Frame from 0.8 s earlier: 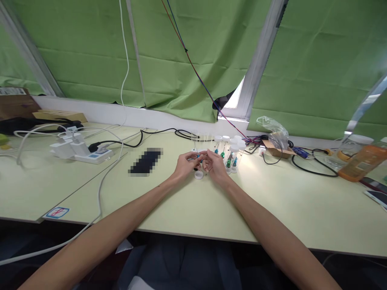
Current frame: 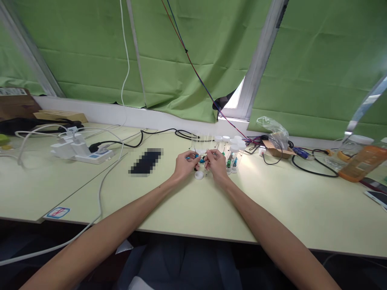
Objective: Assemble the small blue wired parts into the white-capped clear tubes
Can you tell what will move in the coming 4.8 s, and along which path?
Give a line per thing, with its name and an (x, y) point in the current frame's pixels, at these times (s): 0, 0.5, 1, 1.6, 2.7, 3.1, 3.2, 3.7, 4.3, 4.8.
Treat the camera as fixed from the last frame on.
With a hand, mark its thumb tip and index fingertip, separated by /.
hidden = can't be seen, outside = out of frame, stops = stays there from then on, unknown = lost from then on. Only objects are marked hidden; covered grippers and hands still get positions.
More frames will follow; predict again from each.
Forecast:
right hand: (206, 150)/(208, 155) (204, 151)/(205, 152) (205, 154)/(206, 159) (204, 153)/(207, 161) (204, 154)/(203, 158) (204, 159)/(206, 164) (204, 161)/(206, 164) (204, 165)/(204, 167) (203, 165)/(204, 167) (206, 154)/(204, 156)

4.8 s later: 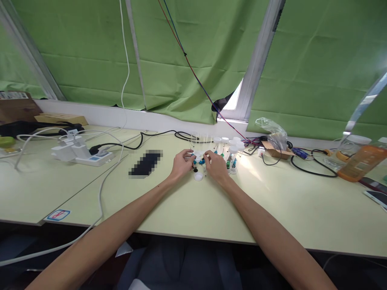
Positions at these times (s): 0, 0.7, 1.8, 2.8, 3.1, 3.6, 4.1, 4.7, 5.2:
small black cap: (195, 170) (195, 169) (198, 159) (197, 159) (198, 159) (198, 159) (199, 158) stops
right hand: (205, 156)/(204, 157) (197, 170)/(193, 169) (196, 161)/(198, 161) (195, 161)/(202, 160) (196, 160)/(202, 159) (197, 159)/(203, 157) (199, 157)/(204, 155) (201, 154)/(203, 158) (202, 153)/(203, 159)

